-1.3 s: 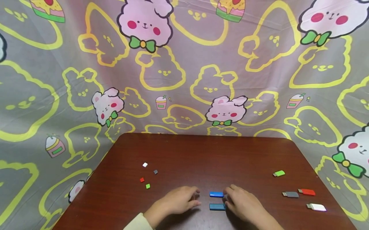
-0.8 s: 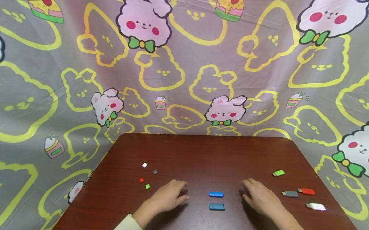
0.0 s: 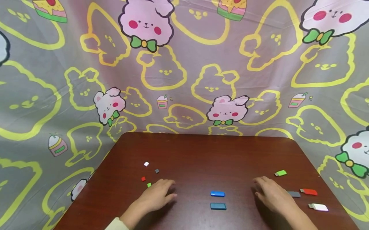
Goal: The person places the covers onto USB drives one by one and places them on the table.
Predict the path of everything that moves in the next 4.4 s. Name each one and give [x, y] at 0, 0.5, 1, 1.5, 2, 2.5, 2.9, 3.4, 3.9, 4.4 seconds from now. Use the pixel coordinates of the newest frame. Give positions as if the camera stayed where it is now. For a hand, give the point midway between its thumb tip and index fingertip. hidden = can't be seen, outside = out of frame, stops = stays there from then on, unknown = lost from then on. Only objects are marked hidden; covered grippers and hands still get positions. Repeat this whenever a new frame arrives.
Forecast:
green USB cap: [149, 185] [149, 185] [149, 185] [149, 185] [149, 185] [149, 185] [150, 185] [151, 185] [151, 183] [158, 182]
left hand: [175, 191] [162, 190] [153, 188] [150, 188] [149, 188] [149, 188] [150, 187] [150, 187] [150, 186] [156, 185]
right hand: [254, 190] [265, 183] [275, 179] [277, 178] [278, 176] [278, 176] [279, 175] [281, 175] [281, 176] [275, 176]

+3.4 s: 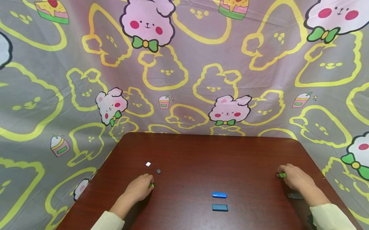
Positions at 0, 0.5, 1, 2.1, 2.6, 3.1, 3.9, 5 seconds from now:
green USB drive: [283, 175] [282, 176] [278, 176] [258, 189] [255, 192] [250, 194] [240, 196] [227, 196]
green USB cap: [152, 185] [153, 184] [159, 183] [183, 186] [189, 187] [195, 190] [206, 192] [212, 193]
left hand: [152, 187] [152, 186] [158, 186] [183, 187] [190, 190] [198, 193] [208, 192] [214, 195]
right hand: [284, 176] [284, 177] [278, 177] [257, 193] [254, 195] [249, 197] [239, 198] [225, 198]

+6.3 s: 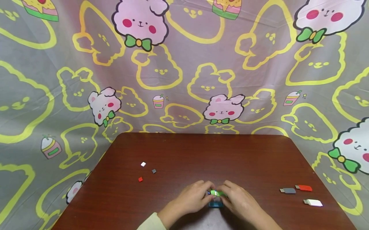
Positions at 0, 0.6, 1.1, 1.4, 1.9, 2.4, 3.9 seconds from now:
green USB drive: [220, 194] [220, 193] [220, 192] [220, 192] [220, 191] [220, 191] [233, 191]
green USB cap: [213, 192] [212, 192] [212, 191] [213, 190] [214, 190] [215, 191] [227, 190]
left hand: [215, 195] [213, 194] [215, 194] [214, 193] [214, 192] [216, 193] [209, 191]
right hand: [218, 196] [219, 195] [219, 194] [218, 194] [218, 193] [219, 193] [233, 193]

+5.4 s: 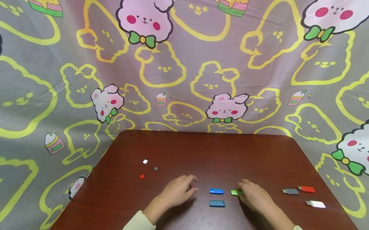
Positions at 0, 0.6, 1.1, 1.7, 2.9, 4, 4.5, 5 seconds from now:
left hand: [197, 186] [188, 178] [180, 175] [169, 170] [156, 169] [155, 172] stops
right hand: [240, 196] [241, 196] [248, 191] [265, 191] [285, 190] [289, 192] [286, 192] [285, 193]

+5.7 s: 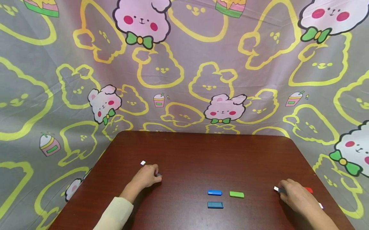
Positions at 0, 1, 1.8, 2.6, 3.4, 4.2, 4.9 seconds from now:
gray USB drive: [281, 190] [279, 190] [272, 188] [263, 190] [258, 192] [243, 195] [231, 197]
gray USB cap: [159, 175] [161, 172] [165, 175] [173, 178] [180, 181] [191, 188] [199, 191]
left hand: [158, 177] [159, 175] [167, 177] [176, 181] [182, 184] [191, 190] [200, 194]
right hand: [281, 193] [279, 193] [271, 192] [262, 194] [257, 195] [243, 197] [232, 199]

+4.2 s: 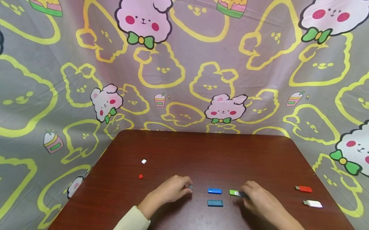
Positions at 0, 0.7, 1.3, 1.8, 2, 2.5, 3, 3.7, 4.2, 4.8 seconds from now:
gray USB drive: [242, 194] [231, 196] [223, 196] [219, 196] [217, 196] [216, 195] [215, 191] [215, 191] [217, 193] [230, 196]
gray USB cap: [191, 187] [199, 190] [206, 192] [208, 194] [209, 194] [210, 194] [209, 190] [210, 191] [212, 193] [224, 195]
left hand: [191, 189] [200, 193] [207, 195] [210, 196] [211, 197] [211, 196] [210, 192] [210, 192] [212, 194] [204, 194]
right hand: [242, 197] [232, 199] [225, 197] [221, 197] [219, 197] [217, 196] [216, 192] [215, 193] [219, 195] [232, 198]

